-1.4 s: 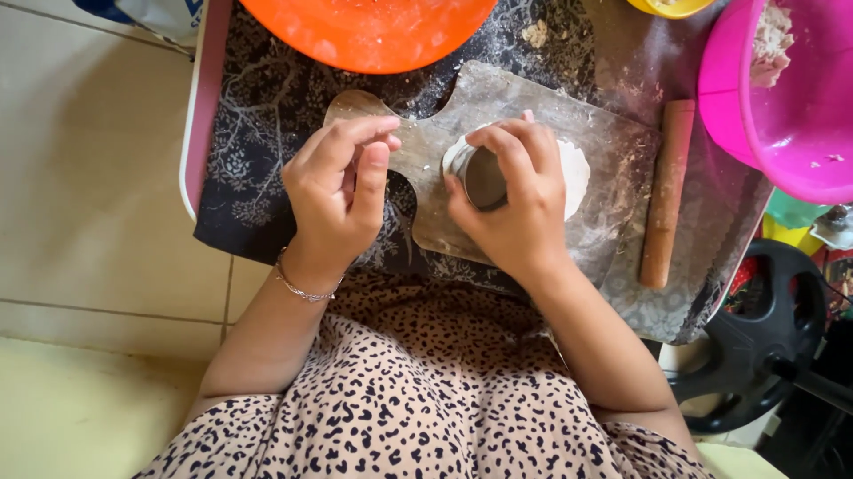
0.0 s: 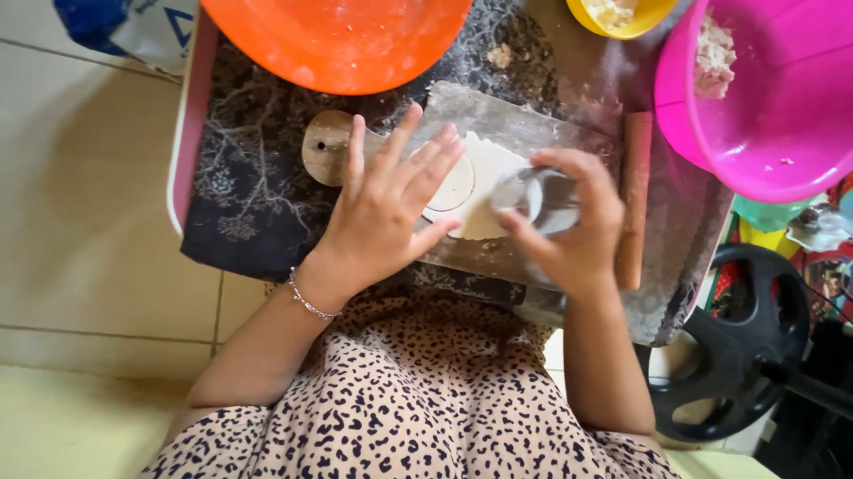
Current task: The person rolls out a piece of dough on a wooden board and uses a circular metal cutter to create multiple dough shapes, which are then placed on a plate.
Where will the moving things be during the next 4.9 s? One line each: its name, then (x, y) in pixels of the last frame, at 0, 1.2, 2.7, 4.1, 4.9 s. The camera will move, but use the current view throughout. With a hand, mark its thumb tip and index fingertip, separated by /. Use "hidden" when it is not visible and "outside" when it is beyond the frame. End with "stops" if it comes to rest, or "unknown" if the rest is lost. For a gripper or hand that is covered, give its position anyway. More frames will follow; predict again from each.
round metal cutter: (536, 201) (511, 201) (601, 183) (601, 179) (602, 171)
round dough disc: hidden hidden (510, 181) (498, 208) outside
left hand: (461, 218)/(459, 141) (465, 235)/(467, 162) (511, 197)/(513, 127) (509, 180)/(513, 178) outside
right hand: (501, 209)/(542, 153) (487, 209)/(499, 169) (582, 172)/(619, 143) (552, 178)/(628, 139) (565, 179)/(632, 132)

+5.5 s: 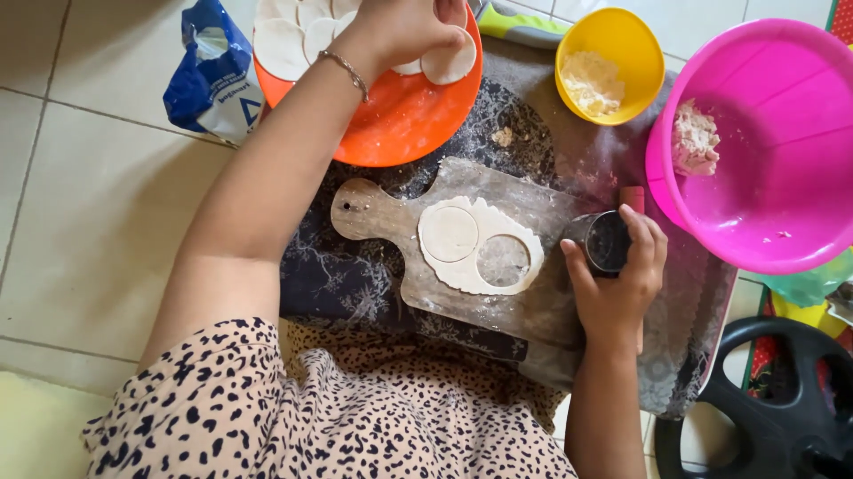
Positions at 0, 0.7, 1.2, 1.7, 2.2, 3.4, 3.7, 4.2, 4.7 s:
round metal cutter: (601, 241) (601, 242) (601, 242) (601, 242) (601, 242) (601, 242) (601, 242) (556, 145) (541, 126)
rolled dough sheet: (480, 243) (485, 246) (477, 283) (495, 286) (496, 292) (503, 289) (506, 278) stops
round dough disc: (449, 233) (449, 233) (456, 246) (462, 257) (448, 256) (305, 73) stops
left hand: (456, 36)/(446, 23) (450, 248)/(447, 198) (480, 254)/(478, 254) (452, 262)/(464, 225) (453, 241)/(454, 233) (317, 74)/(305, 60) (488, 280)/(487, 253) outside unknown
right hand: (569, 247)/(623, 209) (510, 278)/(526, 266) (488, 252)/(498, 216) (521, 303)/(518, 286) (521, 308)/(520, 295) (535, 309)/(533, 295) (598, 281)/(609, 262) (561, 174)/(557, 172) (588, 177)/(592, 159)

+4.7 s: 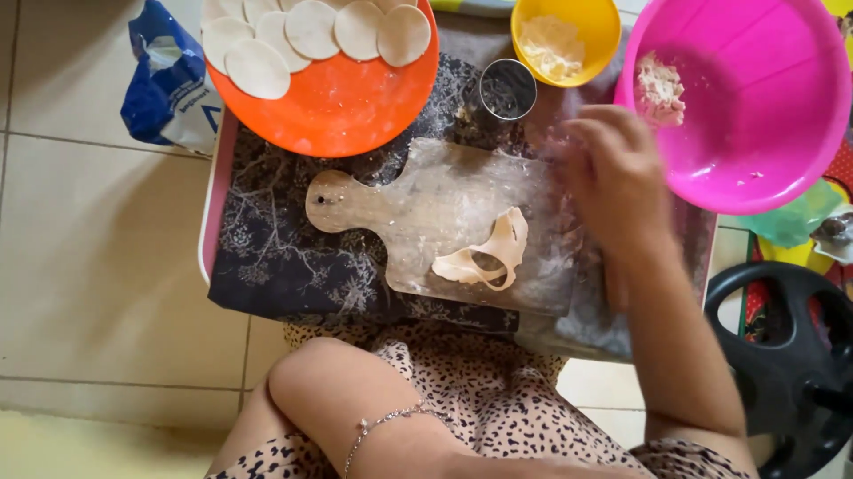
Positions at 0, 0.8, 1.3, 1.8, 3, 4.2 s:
large rough dough lump: (660, 90) (666, 97) (665, 102) (667, 102) (713, 90) (688, 102)
right hand: (571, 145)/(573, 126) (688, 110)/(676, 120) (682, 119)/(677, 119) (682, 126)/(687, 96) (739, 23)/(687, 64) (689, 98)/(693, 78)

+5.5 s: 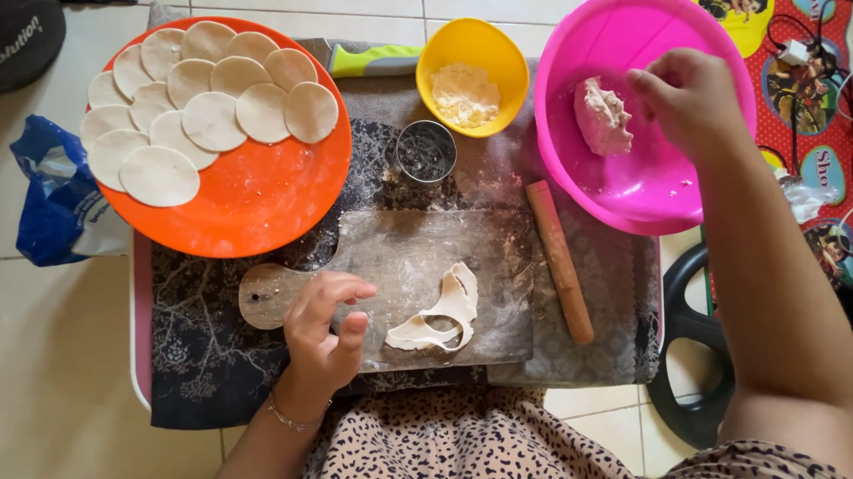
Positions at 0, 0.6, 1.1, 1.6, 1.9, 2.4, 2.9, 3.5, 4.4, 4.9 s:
large rough dough lump: (602, 117) (595, 125) (598, 118) (599, 110) (587, 114) (586, 117) (581, 124) (579, 122) (571, 120) (577, 127)
right hand: (632, 79)/(634, 90) (594, 107)/(593, 145) (587, 162)/(628, 161) (593, 148)/(620, 130) (598, 142)/(608, 141) (604, 140)/(614, 130) (598, 151)/(602, 147) (608, 156)/(603, 150) (600, 134)/(613, 146) (609, 138)/(611, 127)

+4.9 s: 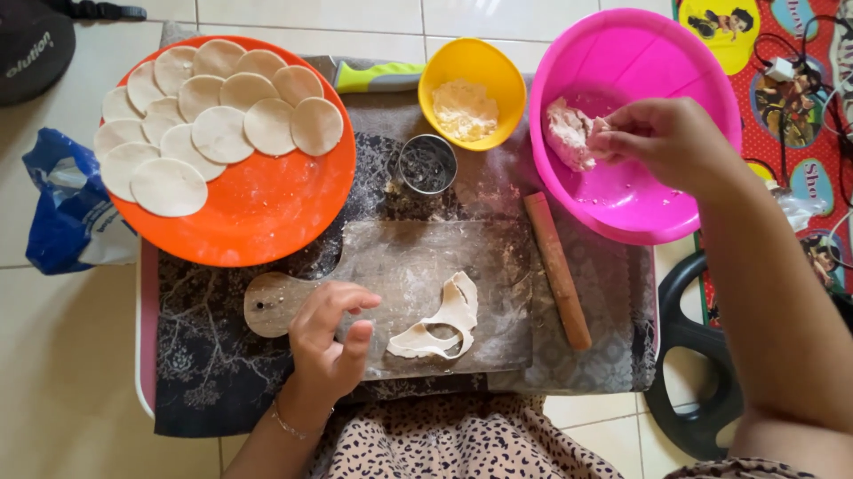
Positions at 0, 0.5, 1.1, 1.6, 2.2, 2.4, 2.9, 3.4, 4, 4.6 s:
rolled dough sheet: (441, 321) (441, 321) (441, 321) (437, 327) (426, 336) (426, 335) (425, 331) (414, 330) (443, 314) (448, 326)
small pinch of dough: (598, 137) (458, 286) (459, 294) (451, 301) (436, 322) (436, 322) hidden hidden hidden hidden
left hand: (373, 321)/(376, 303) (374, 328)/(382, 304) (371, 328)/(379, 305) (371, 327)/(379, 303) (372, 328)/(379, 303) (373, 328)/(380, 303) (384, 319)/(384, 297) (386, 319)/(387, 298) (389, 320)/(386, 298) (442, 333)/(443, 309)
right hand: (602, 146)/(603, 135) (469, 300)/(467, 289) (476, 311)/(478, 282) (454, 307)/(450, 283) (440, 328)/(440, 318) (441, 326)/(439, 319) (436, 328)/(428, 313) (387, 363)/(401, 311) (449, 304)/(460, 304) (459, 328)/(451, 308)

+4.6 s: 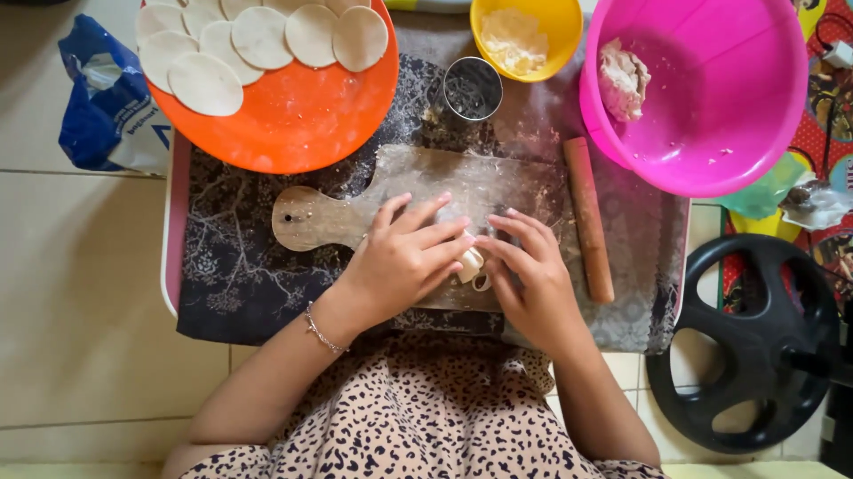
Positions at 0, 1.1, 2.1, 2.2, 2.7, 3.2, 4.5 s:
rolled dough sheet: (469, 263) (469, 253) (452, 252) (452, 251) (474, 148) hidden hidden
left hand: (466, 261)/(469, 239) (464, 250)/(468, 246) (420, 244)/(449, 224) (421, 237)/(449, 221) (423, 97)/(478, 121) (373, 84)/(403, 145) (443, 153)/(452, 114)
right hand: (483, 258)/(478, 236) (470, 264)/(478, 254) (455, 255)/(455, 239) (458, 252)/(456, 237) (468, 157)/(479, 149) (480, 179)/(475, 151) (615, 101)/(554, 149)

